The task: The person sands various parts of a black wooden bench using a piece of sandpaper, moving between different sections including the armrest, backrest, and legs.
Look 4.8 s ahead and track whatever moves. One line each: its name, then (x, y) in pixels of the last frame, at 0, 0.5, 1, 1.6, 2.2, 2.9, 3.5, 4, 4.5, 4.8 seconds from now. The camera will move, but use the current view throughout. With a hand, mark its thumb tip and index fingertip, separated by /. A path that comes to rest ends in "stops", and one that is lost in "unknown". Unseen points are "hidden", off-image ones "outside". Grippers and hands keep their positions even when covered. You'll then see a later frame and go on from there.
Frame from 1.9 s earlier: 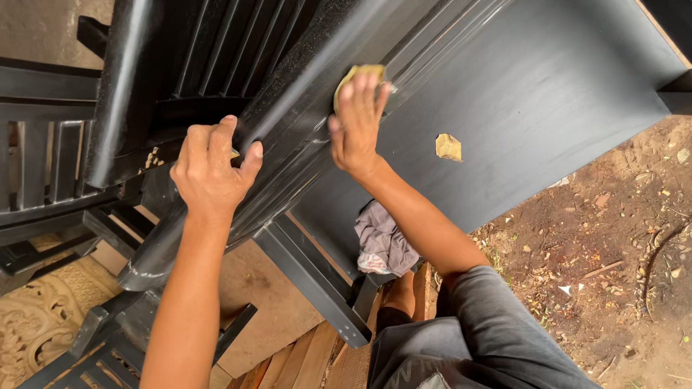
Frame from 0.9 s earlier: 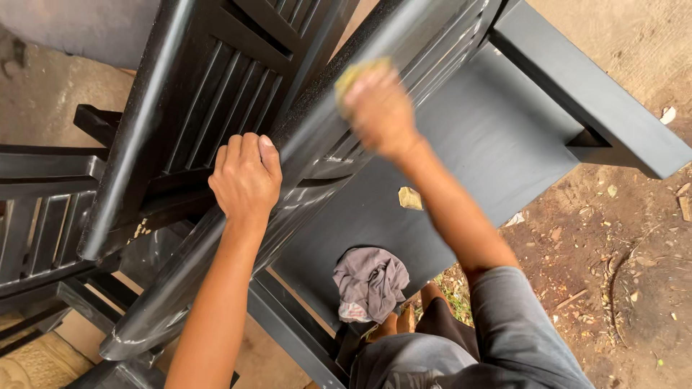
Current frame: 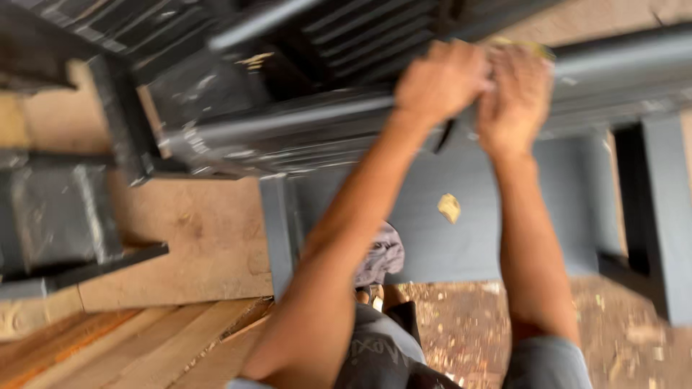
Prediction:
yellow sandpaper sheet with dark face: (521, 52) (374, 83) (194, 129) (425, 343) (473, 290) (675, 183) outside outside outside outside
small folded yellow sandpaper scrap: hidden (261, 300) (257, 300) (327, 289) (443, 269) outside (662, 42) (681, 33) (675, 37) (680, 34)
left hand: (481, 69)/(469, 57) (272, 296)/(264, 280) (258, 289)/(256, 281) (352, 288)/(364, 272) (463, 288)/(458, 272) outside (688, 44)/(683, 16) outside stops
right hand: (488, 85)/(497, 56) (368, 106)/(370, 86) (188, 154)/(165, 135) (434, 348)/(437, 336) (475, 317)/(469, 291) (675, 191)/(670, 170) outside outside outside outside

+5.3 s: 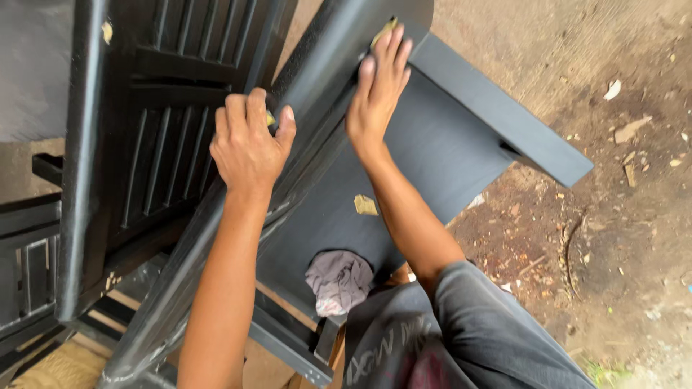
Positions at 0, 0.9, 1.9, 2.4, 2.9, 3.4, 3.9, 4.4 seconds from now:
yellow sandpaper sheet with dark face: (384, 36) hidden hidden hidden (395, 210) (445, 250) (390, 239) (434, 242)
small folded yellow sandpaper scrap: (269, 118) (271, 111) (271, 120) (271, 115) (323, 242) (341, 284) hidden hidden
crumpled grey-purple rag: (338, 281) (338, 281) (338, 281) (338, 281) (338, 281) (339, 269) (347, 328) (381, 362)
left hand: (286, 99)/(260, 91) (286, 102)/(257, 92) (285, 105)/(256, 105) (285, 100)/(254, 102) (360, 160)/(347, 155) (352, 273)/(341, 271) (353, 353)/(353, 350) outside/(386, 373)
right hand: (360, 65)/(377, 32) (386, 2)/outside (338, 35)/(330, 33) unknown

